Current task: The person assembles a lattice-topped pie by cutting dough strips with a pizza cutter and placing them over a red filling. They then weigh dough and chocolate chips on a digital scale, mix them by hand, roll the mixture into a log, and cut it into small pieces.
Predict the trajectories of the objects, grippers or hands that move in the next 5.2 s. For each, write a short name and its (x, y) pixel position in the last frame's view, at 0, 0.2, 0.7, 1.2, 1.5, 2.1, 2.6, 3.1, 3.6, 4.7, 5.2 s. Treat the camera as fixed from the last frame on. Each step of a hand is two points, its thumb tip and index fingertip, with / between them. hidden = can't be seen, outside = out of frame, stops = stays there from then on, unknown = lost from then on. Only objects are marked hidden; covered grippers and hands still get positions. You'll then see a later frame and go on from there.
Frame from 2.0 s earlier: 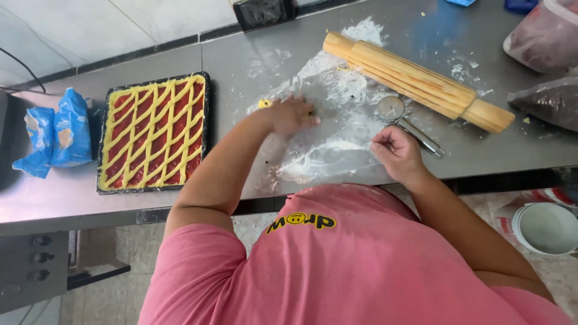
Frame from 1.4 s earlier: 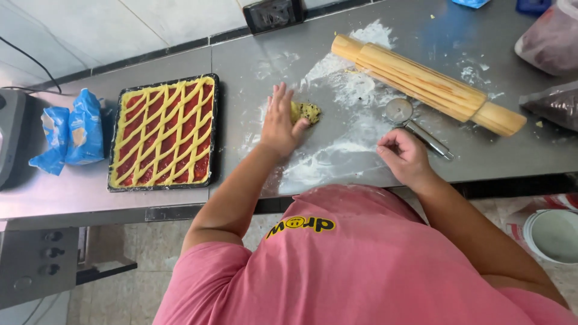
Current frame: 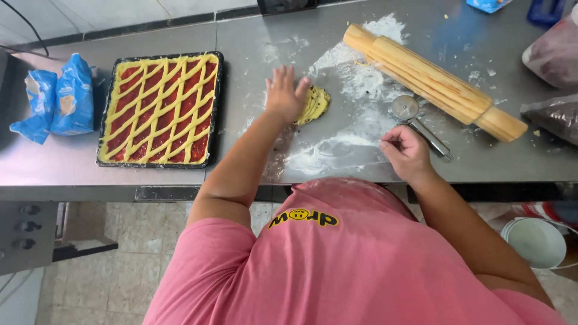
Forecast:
yellow chocolate chip dough: (312, 106) (330, 103) (330, 78) (326, 125) (324, 130) (304, 125) (290, 121) (358, 91) (314, 111) (291, 105) (316, 116)
left hand: (313, 79)/(295, 68) (354, 116)/(324, 80) (345, 74)/(324, 48) (367, 165)/(353, 113) (271, 142)/(260, 124) (241, 157)/(231, 129) (249, 147)/(237, 135) (250, 148)/(240, 140) (251, 148)/(241, 143) (253, 148)/(245, 146) (253, 148)/(248, 149)
right hand: (381, 142)/(382, 139) (382, 143)/(384, 140) (384, 143)/(386, 141) (378, 146)/(383, 134) (323, 161)/(341, 119) (258, 166)/(245, 140) (281, 137)/(277, 117) (346, 89)/(345, 82) (302, 110)/(305, 74) (279, 116)/(294, 106) (280, 99)/(299, 88)

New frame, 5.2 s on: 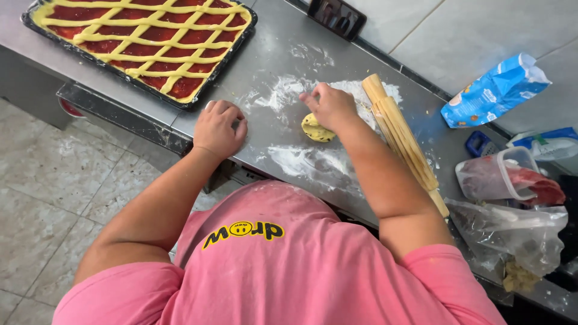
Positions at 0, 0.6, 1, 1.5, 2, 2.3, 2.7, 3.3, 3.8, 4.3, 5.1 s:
yellow chocolate chip dough: (318, 128) (308, 122) (305, 117) (325, 135) (322, 115) (325, 126) (325, 130) (329, 113) (328, 124) (325, 142) (317, 138)
left hand: (246, 123)/(240, 121) (247, 123)/(241, 122) (246, 124)/(240, 123) (250, 125)/(242, 125) (246, 124)/(241, 123) (250, 128)/(242, 125) (244, 119)/(247, 113) (343, 124)/(331, 86) (338, 141)/(329, 101) (298, 133)/(301, 101) (348, 155)/(345, 143)
right hand: (300, 95)/(315, 97) (293, 115)/(305, 92) (294, 126)/(306, 93) (298, 162)/(310, 120) (294, 124)/(310, 95) (292, 151)/(311, 114) (308, 161)/(322, 122) (321, 125)/(334, 99) (318, 145)/(334, 110) (351, 163)/(365, 135) (342, 154)/(354, 143)

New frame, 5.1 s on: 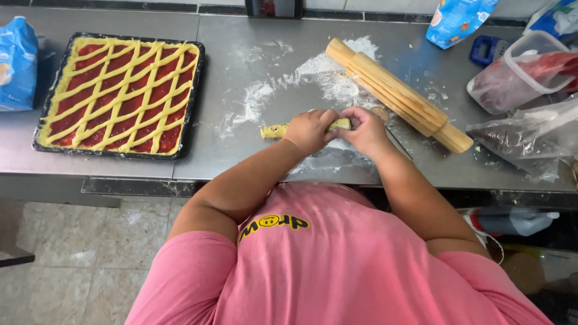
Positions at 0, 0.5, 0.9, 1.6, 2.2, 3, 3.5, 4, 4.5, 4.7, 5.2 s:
yellow chocolate chip dough: (303, 129) (296, 131) (300, 133) (296, 132) (304, 132) (302, 134) (296, 132) (288, 129) (287, 129) (289, 133) (287, 137)
small chocolate chip dough piece: hidden (344, 85) (317, 95) stops
small chocolate chip dough piece: hidden hidden hidden (346, 94) (336, 102) stops
left hand: (338, 131)/(331, 121) (338, 146)/(331, 117) (324, 141)/(321, 125) (328, 145)/(322, 118) (311, 142)/(305, 124) (302, 145)/(298, 129) (299, 144)/(290, 131) (291, 143)/(285, 120) (292, 142)/(285, 120) (295, 142)/(289, 126) (294, 142)/(291, 130)
right hand: (332, 132)/(340, 117) (340, 97)/(342, 78) (329, 113)/(328, 98) (337, 105)/(342, 89) (308, 142)/(315, 124) (327, 134)/(327, 114) (302, 137)/(306, 124) (322, 138)/(319, 119) (282, 140)/(286, 120) (292, 137)/(294, 120) (294, 140)/(294, 124)

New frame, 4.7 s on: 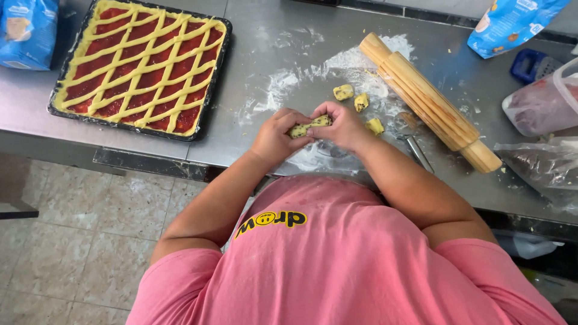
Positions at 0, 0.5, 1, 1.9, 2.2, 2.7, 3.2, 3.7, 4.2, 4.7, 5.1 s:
yellow chocolate chip dough: (309, 126) (306, 131) (294, 123) (305, 139) (281, 130) (292, 133) (306, 136) (322, 140) (282, 147) (272, 125) (266, 124)
left hand: (314, 137)/(310, 119) (313, 137)/(313, 124) (299, 137)/(286, 112) (302, 146)/(297, 137) (280, 125)/(284, 118) (272, 103)/(309, 104) (279, 121)/(319, 122) (295, 99)/(346, 108) (266, 111)/(300, 118) (265, 101)/(275, 97) (298, 83)/(303, 52)
right hand: (311, 132)/(315, 113) (314, 135)/(315, 118) (309, 109)/(301, 96) (311, 142)/(307, 137) (309, 138)/(306, 122) (267, 174)/(283, 108) (255, 180)/(280, 101) (296, 159)/(325, 91) (261, 182)/(270, 111) (306, 110)/(316, 86) (302, 100)/(289, 94)

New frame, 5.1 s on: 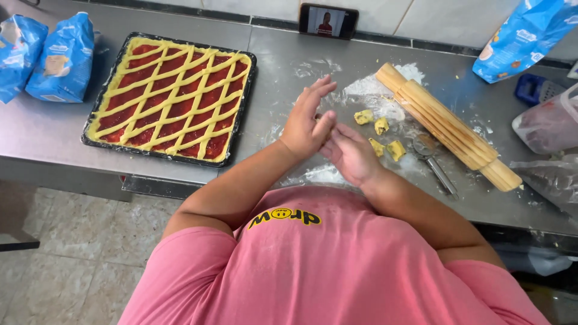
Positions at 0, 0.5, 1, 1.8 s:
small chocolate chip dough piece: (337, 128) (351, 137) (350, 143) (348, 150)
left hand: (331, 115)/(335, 87) (369, 157)/(360, 99) (382, 167)/(370, 104) (344, 155)/(362, 135)
right hand: (333, 129)/(319, 124) (409, 110)/(341, 104) (390, 120)/(353, 118) (399, 113)/(360, 110)

